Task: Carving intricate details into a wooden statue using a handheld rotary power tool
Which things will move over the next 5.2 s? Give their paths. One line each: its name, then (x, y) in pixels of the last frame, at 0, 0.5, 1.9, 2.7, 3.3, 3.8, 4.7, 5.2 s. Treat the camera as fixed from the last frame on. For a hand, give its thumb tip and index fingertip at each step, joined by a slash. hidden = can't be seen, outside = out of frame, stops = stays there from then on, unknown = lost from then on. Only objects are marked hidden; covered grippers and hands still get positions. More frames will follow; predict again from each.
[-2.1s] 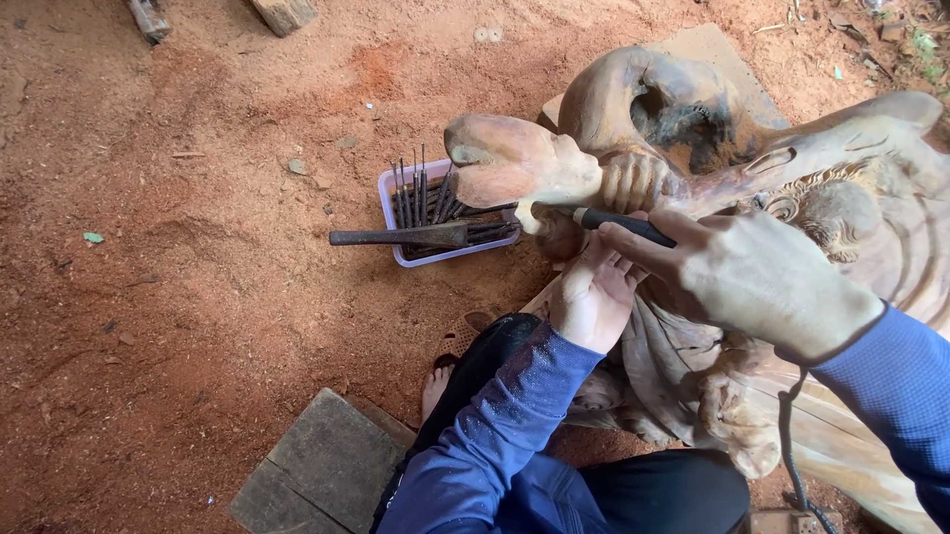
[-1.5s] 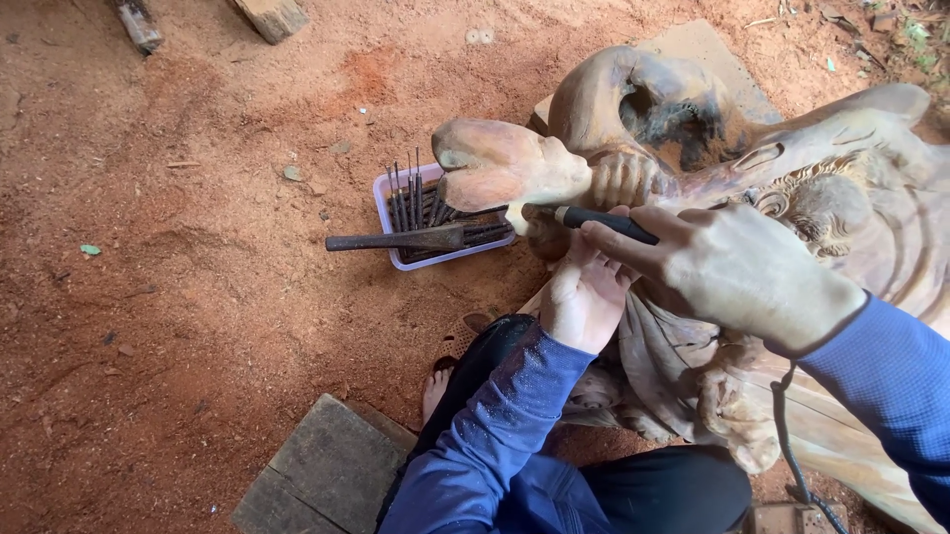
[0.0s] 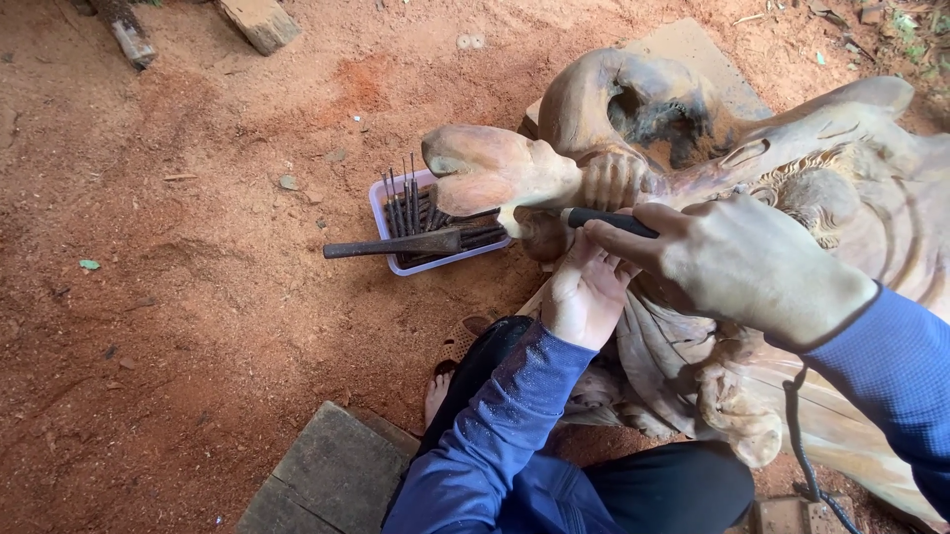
black handheld rotary carving tool: (619, 224) (619, 222) (671, 270) (706, 424) (661, 371) (686, 422) (667, 338) (653, 290)
left hand: (585, 232)/(607, 215) (584, 231)/(606, 222) (638, 268)/(678, 253) (722, 409)/(738, 398) (680, 358)/(682, 367) (700, 411)/(710, 407) (664, 314)/(676, 305) (639, 267)/(649, 260)
right hand: (673, 251)/(587, 218) (666, 253)/(587, 216) (731, 318)/(651, 267) (681, 449)/(719, 405) (637, 391)/(666, 354) (659, 441)/(702, 407) (650, 354)/(665, 320) (644, 308)/(656, 273)

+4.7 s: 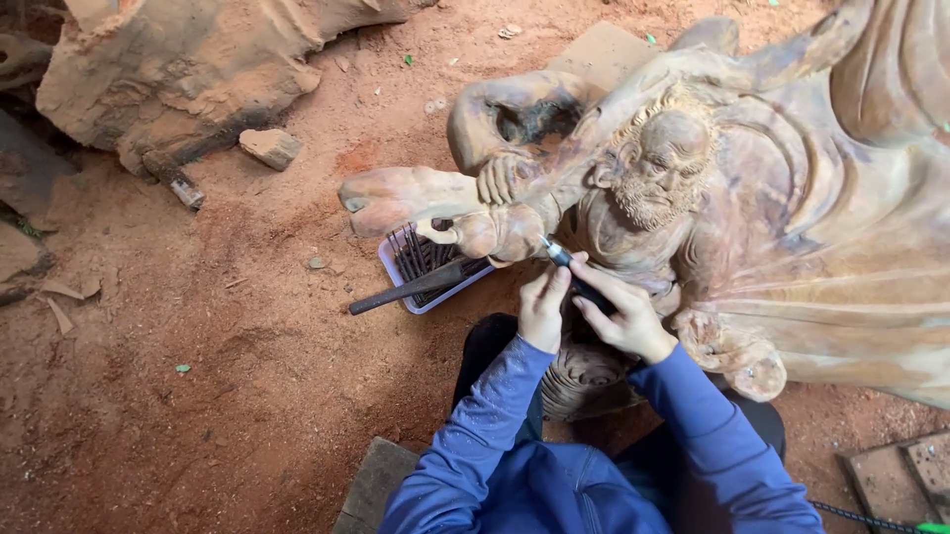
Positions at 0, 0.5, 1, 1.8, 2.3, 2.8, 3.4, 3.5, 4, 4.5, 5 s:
black handheld rotary carving tool: (582, 282) (559, 246) (575, 234) (561, 242) (555, 235) (560, 233) (586, 222) (585, 225) (582, 229) (586, 234) (595, 224)
left hand: (568, 262)/(581, 252) (544, 232)/(558, 225) (564, 221)/(575, 219) (548, 224)/(564, 225) (544, 219)/(560, 217) (545, 219)/(562, 216) (575, 204)/(591, 207) (573, 205)/(589, 206) (574, 213)/(587, 214) (574, 216)/(586, 221) (589, 202)/(600, 209)
right hand: (577, 301)/(572, 267) (554, 263)/(547, 230) (572, 256)/(571, 218) (556, 262)/(548, 219) (551, 260)/(543, 211) (551, 259)/(545, 208) (578, 249)/(580, 196) (576, 250)/(578, 197) (577, 254)/(574, 207) (579, 254)/(578, 212) (588, 243)/(594, 202)

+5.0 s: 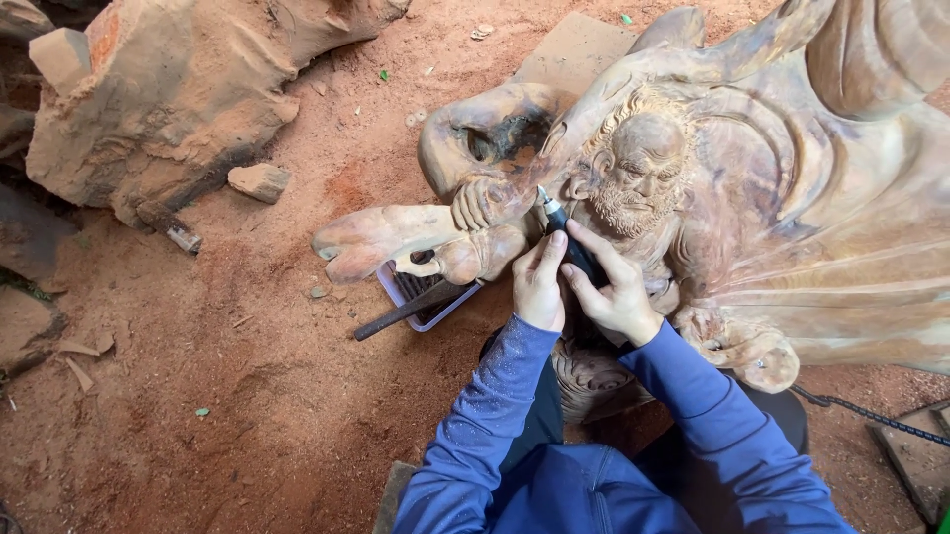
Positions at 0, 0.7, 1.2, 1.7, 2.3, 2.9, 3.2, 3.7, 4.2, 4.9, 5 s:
black handheld rotary carving tool: (572, 246) (551, 263) (576, 237) (575, 236) (581, 221) (549, 307) (521, 320) (583, 356) (658, 370) (576, 300) (582, 290)
left hand: (563, 226)/(575, 231) (538, 241)/(547, 236) (564, 215)/(572, 211) (565, 214)/(572, 202) (578, 199)/(586, 188) (542, 290)/(557, 287) (512, 302)/(533, 294) (577, 338)/(595, 328) (658, 354)/(679, 348) (566, 288)/(576, 299) (567, 274)/(578, 285)
right hand: (568, 265)/(568, 224) (548, 286)/(526, 232) (576, 262)/(569, 207) (570, 257)/(569, 211) (577, 245)/(583, 199) (546, 330)/(552, 285) (520, 352)/(528, 294) (574, 386)/(594, 333) (640, 397)/(671, 353) (574, 325)/(574, 281) (579, 314)/(570, 273)

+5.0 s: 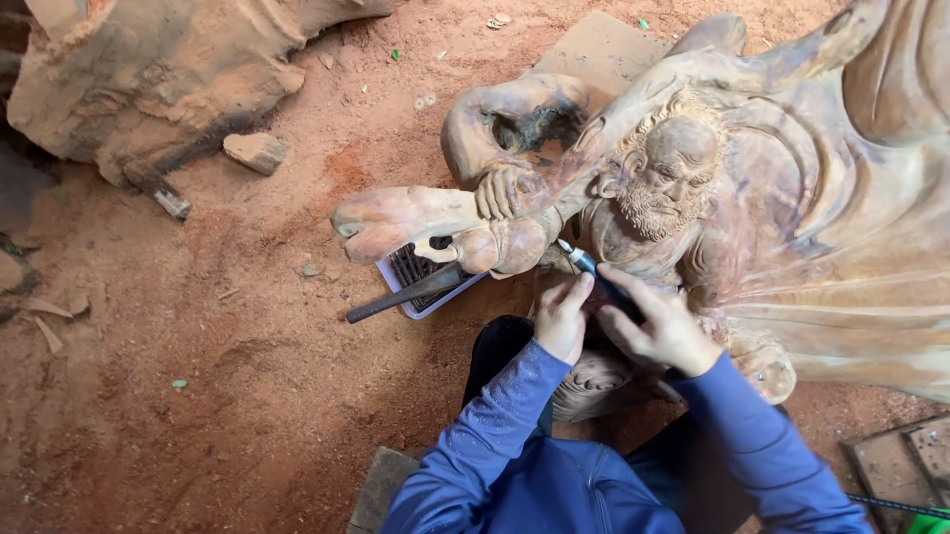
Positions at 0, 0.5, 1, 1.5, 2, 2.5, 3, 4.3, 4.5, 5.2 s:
black handheld rotary carving tool: (607, 286) (579, 238) (573, 233) (572, 230) (570, 228) (569, 224) stops
left hand: (593, 269)/(602, 280) (559, 231)/(585, 223) (553, 229)/(580, 216) stops
right hand: (603, 310)/(599, 267) (594, 262)/(563, 230) (592, 259)/(554, 226) (593, 253)/(552, 228) (590, 247)/(539, 222) (592, 242)/(541, 220) (593, 241)/(543, 222) stops

